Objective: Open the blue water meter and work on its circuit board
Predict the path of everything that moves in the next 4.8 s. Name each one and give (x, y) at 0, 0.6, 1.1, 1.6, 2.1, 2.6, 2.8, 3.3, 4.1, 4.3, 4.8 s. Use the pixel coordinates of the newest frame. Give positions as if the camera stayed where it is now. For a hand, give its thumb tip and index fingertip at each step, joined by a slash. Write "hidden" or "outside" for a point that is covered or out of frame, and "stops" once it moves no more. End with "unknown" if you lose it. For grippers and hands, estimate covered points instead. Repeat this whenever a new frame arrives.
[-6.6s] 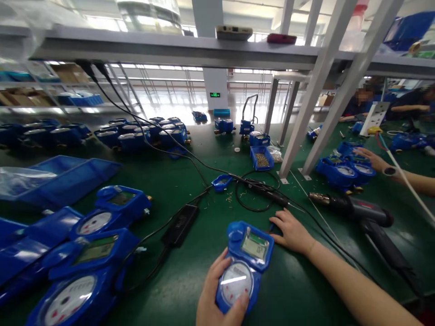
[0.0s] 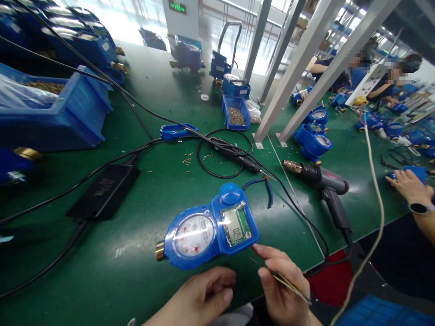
blue water meter: (209, 231) (212, 232) (212, 236) (212, 231) (213, 226) (213, 226) (213, 229) (214, 226) (214, 226) (214, 224) (218, 230)
gold metal tweezers: (290, 286) (285, 283) (286, 266) (283, 244) (271, 242) (283, 277) (282, 273) (279, 241) (287, 259) (282, 263) (286, 285)
left hand: (237, 299)/(241, 291) (231, 273)/(241, 253) (231, 266)/(244, 240) (243, 256)/(254, 249) (246, 254)/(254, 248) (243, 258)/(249, 253) (243, 259)/(249, 253) (246, 254)/(256, 247) (245, 254)/(253, 250) (243, 256)/(253, 256) (178, 269)/(187, 267)
right hand: (266, 275)/(267, 268) (263, 273)/(262, 268) (265, 257)/(260, 260) (264, 241)/(264, 250) (263, 235)/(264, 244) (263, 269)/(258, 269) (259, 269)/(255, 270) (262, 238)/(266, 247) (272, 257)/(269, 259) (271, 263)/(269, 264) (283, 296)/(279, 283)

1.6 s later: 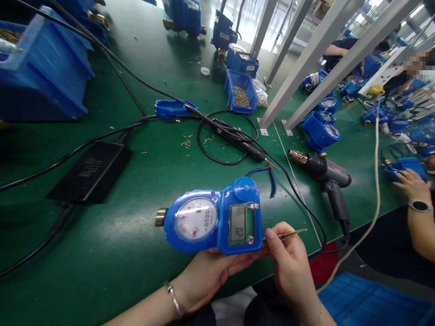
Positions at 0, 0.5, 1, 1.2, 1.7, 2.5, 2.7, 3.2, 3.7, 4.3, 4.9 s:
gold metal tweezers: (289, 235) (275, 233) (290, 268) (289, 264) (285, 232) (291, 250) (287, 253) (295, 277) (310, 307) (241, 277) (247, 275)
left hand: (249, 246)/(259, 239) (251, 244)/(258, 238) (247, 247)/(252, 242) (248, 248)/(253, 242) (252, 245)/(260, 237) (251, 245)/(257, 240) (248, 247)/(257, 245) (178, 257)/(187, 254) (157, 222)/(156, 238) (211, 262)/(219, 260) (202, 266)/(214, 269)
right hand: (270, 231)/(268, 240) (268, 225)/(268, 233) (268, 259)/(264, 259) (264, 258)/(260, 260) (268, 228)/(270, 237) (276, 247)/(272, 249) (275, 252)/(273, 254) (292, 288)/(287, 274) (286, 307)/(301, 294) (225, 270)/(214, 286) (228, 271)/(212, 279)

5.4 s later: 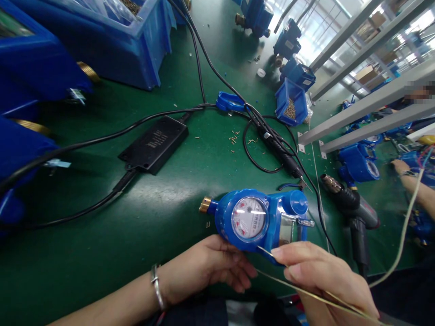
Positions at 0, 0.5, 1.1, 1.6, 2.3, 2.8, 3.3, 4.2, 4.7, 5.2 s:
blue water meter: (262, 220) (263, 221) (262, 226) (263, 226) (270, 192) (275, 242) (276, 259) (262, 259) stops
gold metal tweezers: (319, 292) (312, 296) (296, 249) (306, 253) (344, 268) (316, 226) (313, 217) outside (305, 320) (297, 313)
left hand: (247, 261)/(254, 265) (245, 267)/(257, 265) (251, 276)/(260, 273) (257, 263)/(269, 283) (260, 166)/(238, 179) (251, 255)/(248, 229) (269, 275)/(258, 245) (249, 277)/(247, 256) (246, 276)/(244, 255) (247, 277)/(247, 258)
right hand: (291, 289)/(288, 281) (285, 285)/(278, 281) (278, 243)/(270, 250) (285, 257)/(283, 267) (340, 263)/(325, 264) (325, 225)/(311, 224) (325, 211)/(309, 216) (285, 298)/(274, 298) unknown

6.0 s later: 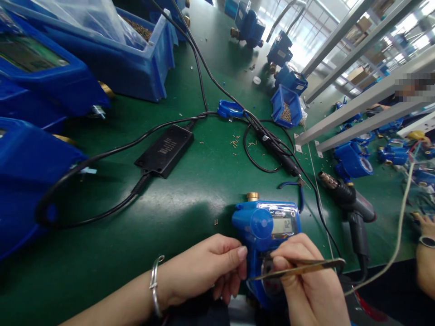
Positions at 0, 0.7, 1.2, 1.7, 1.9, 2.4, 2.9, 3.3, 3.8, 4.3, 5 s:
blue water meter: (268, 246) (267, 248) (266, 252) (268, 251) (267, 249) (277, 218) (277, 222) (278, 225) (277, 224) (279, 229) (278, 223)
gold metal tweezers: (299, 269) (306, 269) (349, 273) (325, 260) (317, 268) (324, 192) (310, 303) (284, 305) (286, 309) (275, 309) (292, 297)
left hand: (255, 248)/(243, 280) (252, 243)/(243, 284) (217, 284)/(212, 303) (194, 268)/(188, 287) (222, 205)/(225, 218) (246, 218)/(248, 245) (250, 223)/(250, 247) (254, 233)/(253, 256) (253, 232)/(253, 253) (256, 236)/(250, 260) (256, 234)/(253, 255)
right hand: (278, 263)/(273, 271) (281, 267)/(275, 280) (335, 262)/(325, 260) (320, 256)/(305, 255) (313, 264)/(298, 259) (321, 187)/(310, 189) (280, 288)/(273, 278) (269, 282)/(265, 268) (272, 283)/(267, 270) (258, 285)/(258, 264) (279, 280)/(270, 271)

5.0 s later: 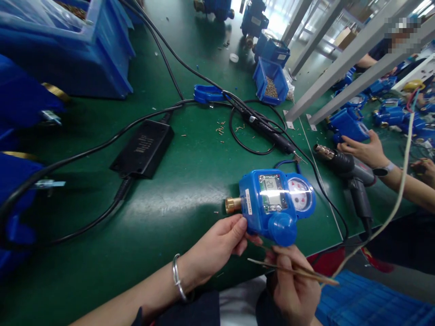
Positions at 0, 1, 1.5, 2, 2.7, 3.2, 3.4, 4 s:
blue water meter: (275, 204) (275, 205) (275, 207) (277, 202) (275, 200) (276, 204) (277, 204) (271, 193)
gold metal tweezers: (296, 272) (283, 281) (276, 285) (289, 260) (289, 278) (280, 282) (288, 277) (289, 239)

